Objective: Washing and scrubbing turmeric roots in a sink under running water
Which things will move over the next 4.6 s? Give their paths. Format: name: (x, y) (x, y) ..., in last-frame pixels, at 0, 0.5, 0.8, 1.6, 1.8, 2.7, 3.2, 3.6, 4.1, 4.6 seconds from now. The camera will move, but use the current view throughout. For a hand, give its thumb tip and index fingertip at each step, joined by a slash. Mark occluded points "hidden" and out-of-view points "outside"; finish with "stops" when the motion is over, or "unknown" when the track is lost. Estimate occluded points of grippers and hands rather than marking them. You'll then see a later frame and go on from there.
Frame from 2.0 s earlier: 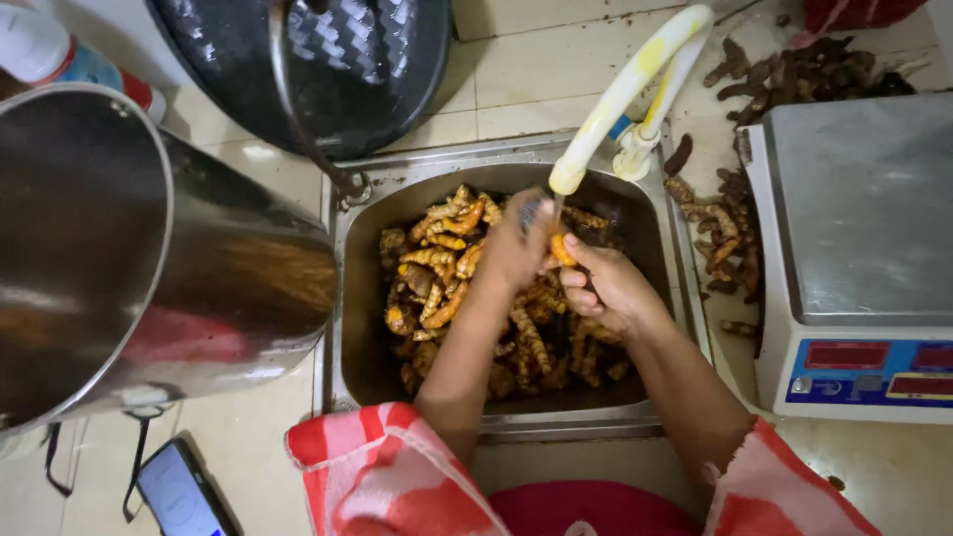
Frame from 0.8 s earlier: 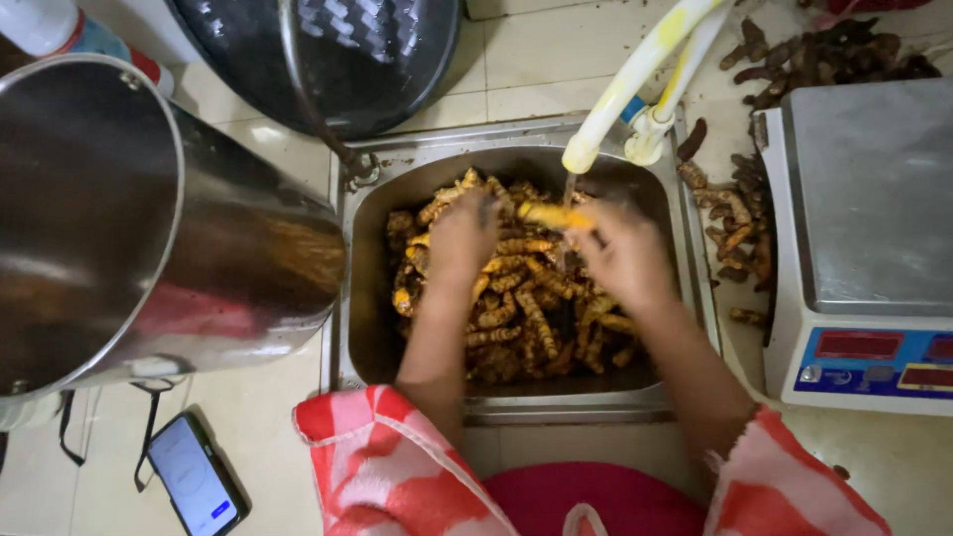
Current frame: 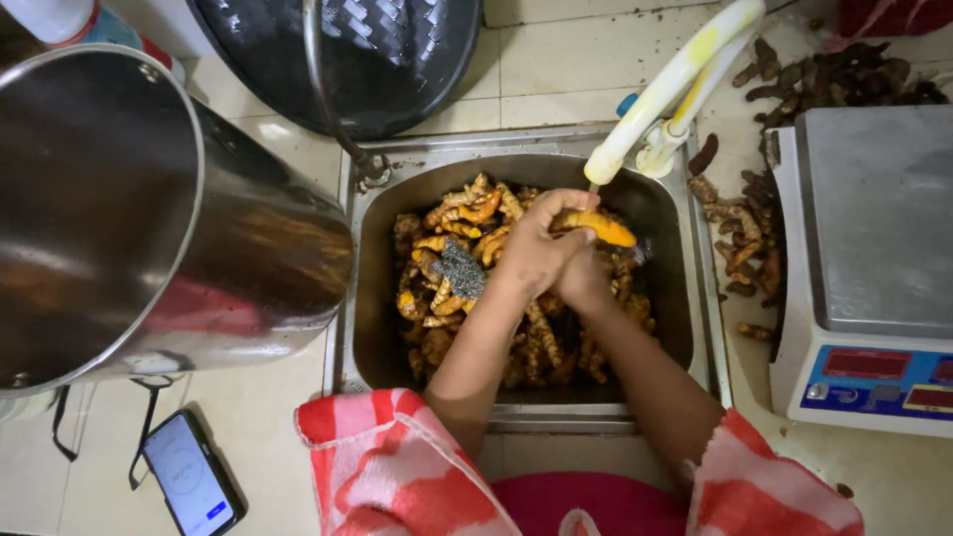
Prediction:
steel wool scrubber: (460, 268) (460, 268) (460, 268) (490, 245) (561, 229) (543, 199) (563, 204) (562, 202) hidden hidden
thick orange turmeric root: (599, 228) (553, 238) (155, 210) hidden hidden hidden hidden hidden hidden hidden
long orange turmeric root: hidden (549, 197) (565, 211) (585, 227) (597, 231) (584, 230) (558, 246) (592, 246) (563, 250) (579, 263)
left hand: (594, 236)/(593, 202) (541, 253)/(511, 172) (132, 244)/(114, 183) (506, 252)/(492, 225) (577, 269)/(568, 219) (541, 190)/(555, 154) (576, 182)/(580, 185) (584, 205)/(570, 174) (559, 262)/(551, 239) (595, 279)/(587, 236)
right hand: (560, 249)/(562, 240) (566, 227)/(560, 222) (576, 234)/(578, 228) (587, 225)/(584, 222) (577, 227)/(587, 233) (603, 234)/(574, 244) (573, 250)/(564, 265) (587, 256)/(586, 245) (566, 227)/(580, 249) (583, 240)/(562, 245)

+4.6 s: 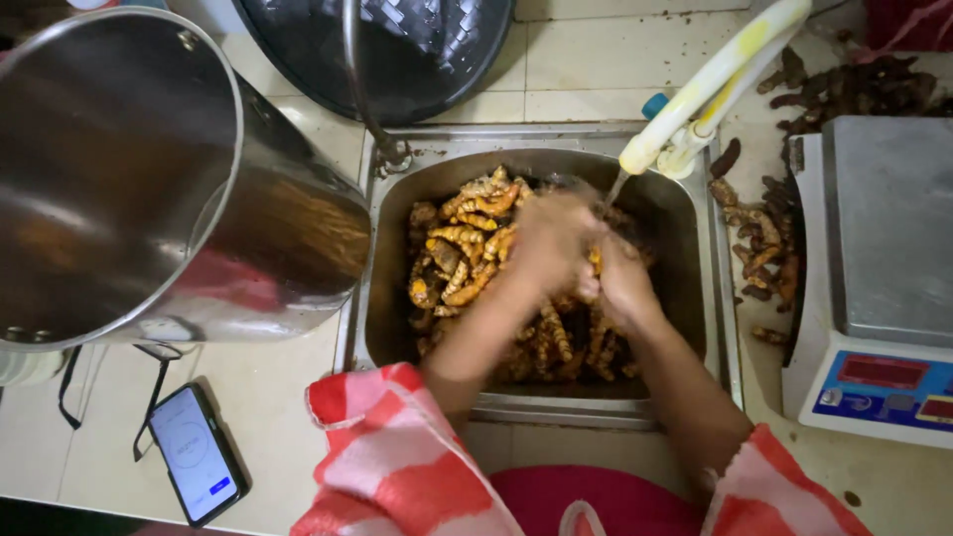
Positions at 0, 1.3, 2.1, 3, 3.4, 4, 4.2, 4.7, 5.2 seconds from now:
long orange turmeric root: (594, 259) hidden (599, 253) (595, 251) (593, 250) (610, 222) (591, 222) (583, 222) hidden
left hand: (611, 275)/(604, 231) (615, 248)/(607, 220) (595, 216)/(583, 183) (603, 248)/(603, 208) (574, 225)/(574, 204) (612, 256)/(592, 235) (608, 271)/(601, 247) (606, 268)/(593, 236) (601, 249)/(587, 220)
right hand: (599, 237)/(577, 241) (608, 236)/(600, 248) (609, 230)/(586, 240) (601, 235)/(582, 229) (608, 234)/(583, 234) (619, 222)/(586, 226) (601, 222)/(582, 230) (598, 240)/(580, 233) (595, 236)/(588, 217)

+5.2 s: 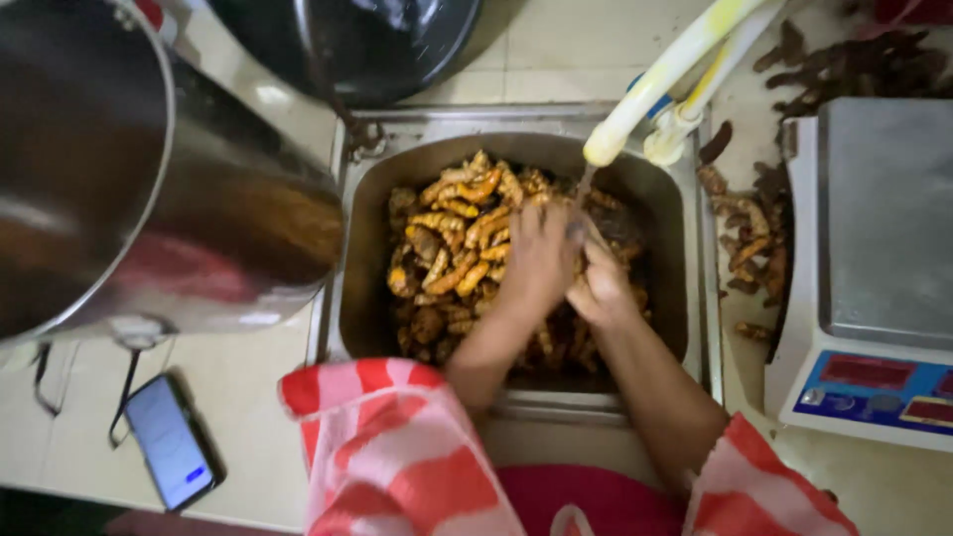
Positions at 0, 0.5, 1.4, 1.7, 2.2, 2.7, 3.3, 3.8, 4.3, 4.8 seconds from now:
steel wool scrubber: (572, 229) (575, 207) (584, 236) (565, 201) (479, 299) (563, 238) (433, 311) (448, 318) (464, 299) (481, 281)
long orange turmeric root: hidden hidden (581, 219) (586, 247) (580, 237) (574, 243) (567, 251) (129, 185) hidden hidden
ridged yellow-tipped turmeric root: hidden hidden hidden hidden hidden hidden hidden (543, 262) (574, 240) (577, 235)
left hand: (584, 239)/(569, 208) (581, 227)/(569, 196) (592, 251)/(569, 220) (584, 216)/(561, 195) (488, 314)/(471, 284) (565, 259)/(555, 233) (526, 306)/(509, 275) (134, 251)/(132, 202) (481, 306)/(468, 272) (497, 293)/(481, 259)
right hand: (579, 225)/(572, 204) (581, 218)/(575, 197) (589, 221)/(584, 199) (595, 206)/(575, 199) (587, 206)/(565, 205) (564, 204)/(546, 211) (574, 218)/(564, 206) (543, 267)/(556, 279) (576, 222)/(567, 214) (588, 216)/(560, 201)

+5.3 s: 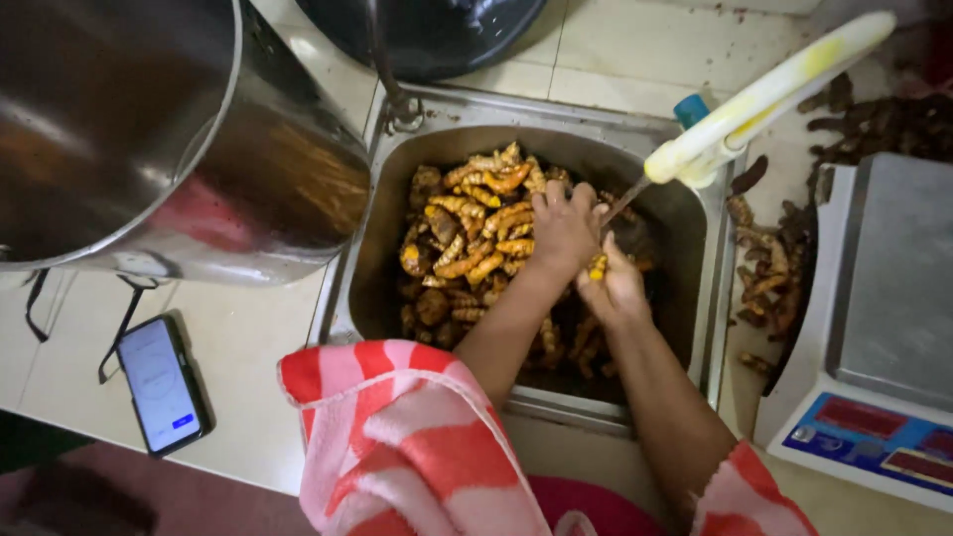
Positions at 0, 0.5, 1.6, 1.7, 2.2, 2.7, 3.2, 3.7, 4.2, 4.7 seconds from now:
steel wool scrubber: hidden hidden (570, 199) (592, 223) (611, 264) (607, 248) (578, 221) (558, 213) (585, 222) (553, 203)
ridged yellow-tipped turmeric root: (597, 266) (598, 265) (595, 247) (600, 260) (608, 235) (597, 214) (591, 255) (612, 233) (594, 250) (599, 240)
left hand: (604, 210)/(587, 205) (598, 237)/(580, 219) (588, 208)/(562, 192) (603, 238)/(582, 214) (620, 279)/(613, 254) (613, 257)/(599, 237) (589, 231)/(573, 213) (560, 201)/(551, 194) (593, 228)/(579, 214) (553, 189)/(547, 185)
right hand: (606, 209)/(587, 222) (601, 230)/(590, 237) (603, 217)/(584, 217) (593, 232)/(589, 236) (610, 225)/(602, 207) (616, 209)/(600, 216) (593, 228)/(597, 211) (618, 216)/(608, 193) (608, 215)/(595, 200) (615, 218)/(591, 203)

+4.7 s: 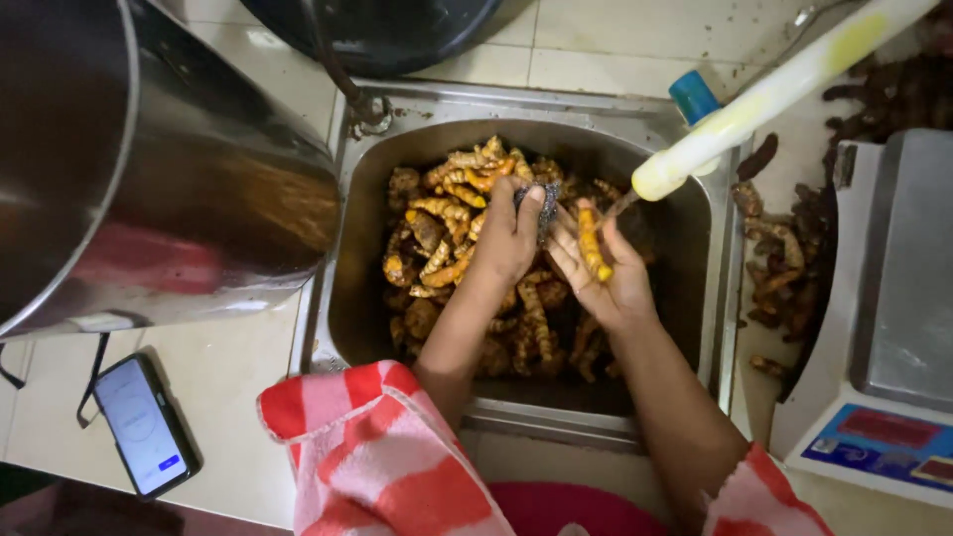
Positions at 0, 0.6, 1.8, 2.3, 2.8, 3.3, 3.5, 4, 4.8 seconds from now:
steel wool scrubber: (538, 208) (589, 240) (571, 206) (614, 257) (566, 245) (605, 235) (592, 225) (624, 262) (590, 229)
ridged yellow-tipped turmeric root: (591, 243) (599, 281) (594, 250) (595, 226) (591, 248) (611, 257) (605, 260) (597, 226) (596, 260)
left hand: (537, 192)/(531, 186) (600, 254)/(577, 246) (580, 217)/(558, 194) (597, 250)/(578, 227) (579, 259)/(562, 233) (608, 254)/(593, 230) (598, 238)/(583, 220) (636, 277)/(611, 249) (598, 239)/(588, 216)
right hand: (607, 219)/(581, 202) (607, 222)/(587, 198) (630, 218)/(586, 211) (627, 206)/(587, 216) (609, 214)/(574, 189) (597, 215)/(578, 222) (608, 231)/(588, 228) (615, 240)/(608, 250) (585, 236)/(573, 232)

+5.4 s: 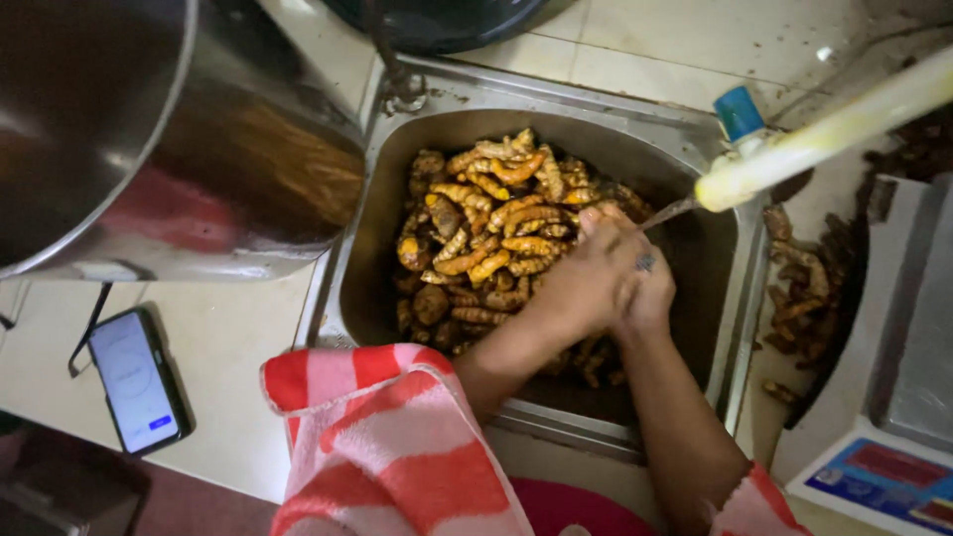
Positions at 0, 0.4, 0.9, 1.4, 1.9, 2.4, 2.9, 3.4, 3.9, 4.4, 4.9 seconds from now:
steel wool scrubber: (642, 262) (648, 250) (530, 226) (505, 245) (505, 245) (518, 248) (585, 233) (623, 261) (591, 229) (605, 257) (603, 235)
ridged yellow-tipped turmeric root: (619, 252) (617, 245) (615, 236) (624, 231) outside hidden hidden hidden hidden hidden hidden
short striped turmeric root: hidden hidden hidden hidden hidden (606, 232) (621, 261) (616, 263) (611, 266) (615, 285) (614, 267)
left hand: (640, 277)/(642, 243) (648, 266)/(636, 238) (572, 243)/(548, 216) (633, 240)/(624, 220) outside (507, 283)/(516, 259) (583, 258)/(589, 223) (612, 272)/(638, 249) (588, 253)/(601, 226) (597, 255)/(610, 236) (598, 250)/(618, 234)
right hand: (633, 244)/(613, 230) (652, 246)/(617, 231) (660, 224)/(612, 213) (655, 210)/(618, 237) (580, 240)/(597, 215) (614, 224)/(603, 186) (657, 227)/(614, 218) (655, 218)/(613, 222) (630, 221)/(598, 213) (627, 226)/(598, 232) (636, 223)/(607, 226)

